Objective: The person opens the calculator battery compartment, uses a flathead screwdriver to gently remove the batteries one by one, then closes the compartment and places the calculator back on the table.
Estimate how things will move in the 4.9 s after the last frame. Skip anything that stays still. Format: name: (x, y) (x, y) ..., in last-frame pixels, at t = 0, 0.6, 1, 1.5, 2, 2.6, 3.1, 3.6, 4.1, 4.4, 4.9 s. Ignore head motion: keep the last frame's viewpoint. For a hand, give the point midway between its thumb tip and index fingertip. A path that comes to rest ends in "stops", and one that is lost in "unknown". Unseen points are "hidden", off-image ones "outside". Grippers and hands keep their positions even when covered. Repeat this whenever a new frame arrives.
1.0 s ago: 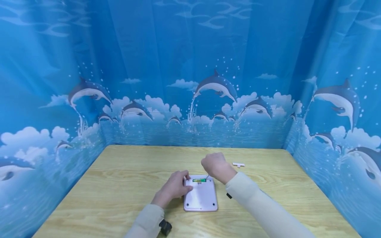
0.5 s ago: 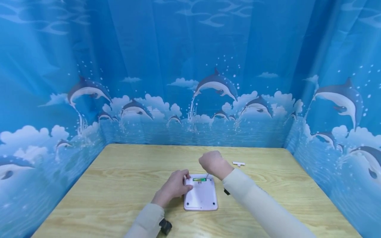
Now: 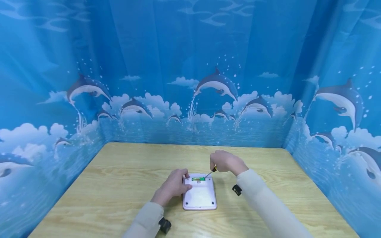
yellow-handled flathead screwdriver: (214, 169) (219, 171) (220, 175) (214, 170) (209, 173) (206, 174) (212, 169) (218, 173) stops
right hand: (214, 170) (218, 174) (219, 175) (215, 170) (209, 167) (203, 166) (213, 169) (218, 174) stops

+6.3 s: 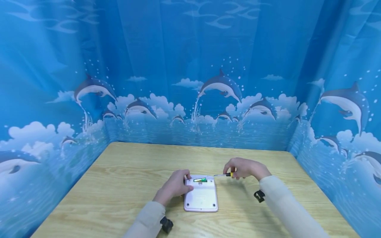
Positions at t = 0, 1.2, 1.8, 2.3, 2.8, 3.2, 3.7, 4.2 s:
yellow-handled flathead screwdriver: (231, 175) (253, 178) (262, 179) (268, 179) (278, 182) (286, 184) (290, 186) (293, 188)
right hand: (228, 177) (252, 179) (261, 180) (267, 180) (276, 182) (281, 183) (287, 184) (291, 186)

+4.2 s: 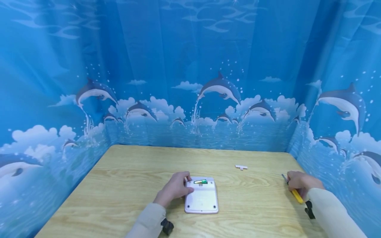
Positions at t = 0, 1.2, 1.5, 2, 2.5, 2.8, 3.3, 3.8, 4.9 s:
right hand: (291, 187) (292, 187) (292, 188) (272, 175) (230, 176) (215, 176) (208, 179) (207, 181) (199, 182)

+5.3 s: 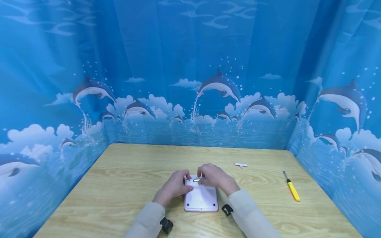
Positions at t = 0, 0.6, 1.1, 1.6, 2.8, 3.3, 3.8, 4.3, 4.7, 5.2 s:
green battery: (199, 179) (198, 180) (198, 180) (198, 178) (204, 177) (209, 176) (221, 180) (228, 180) (233, 180) (238, 180)
right hand: (198, 180) (198, 180) (197, 182) (196, 182) (202, 181) (209, 179) (217, 180) (225, 180) (230, 179) (235, 179)

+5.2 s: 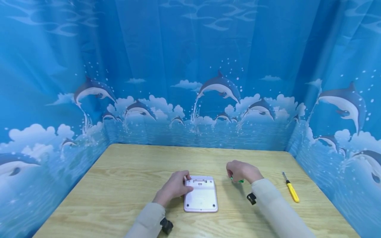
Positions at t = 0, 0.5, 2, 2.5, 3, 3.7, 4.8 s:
green battery: (238, 180) (244, 180) (257, 182) (258, 183) (260, 183) (263, 183) (266, 184)
right hand: (234, 180) (240, 180) (252, 182) (254, 182) (256, 182) (258, 182) (263, 182)

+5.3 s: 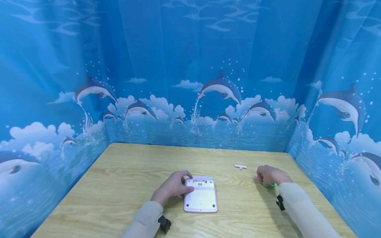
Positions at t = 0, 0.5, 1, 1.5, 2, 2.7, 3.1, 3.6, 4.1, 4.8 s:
right hand: (265, 183) (267, 183) (267, 183) (266, 181) (266, 180) (266, 180) (265, 180) (264, 180) (250, 173) (242, 169)

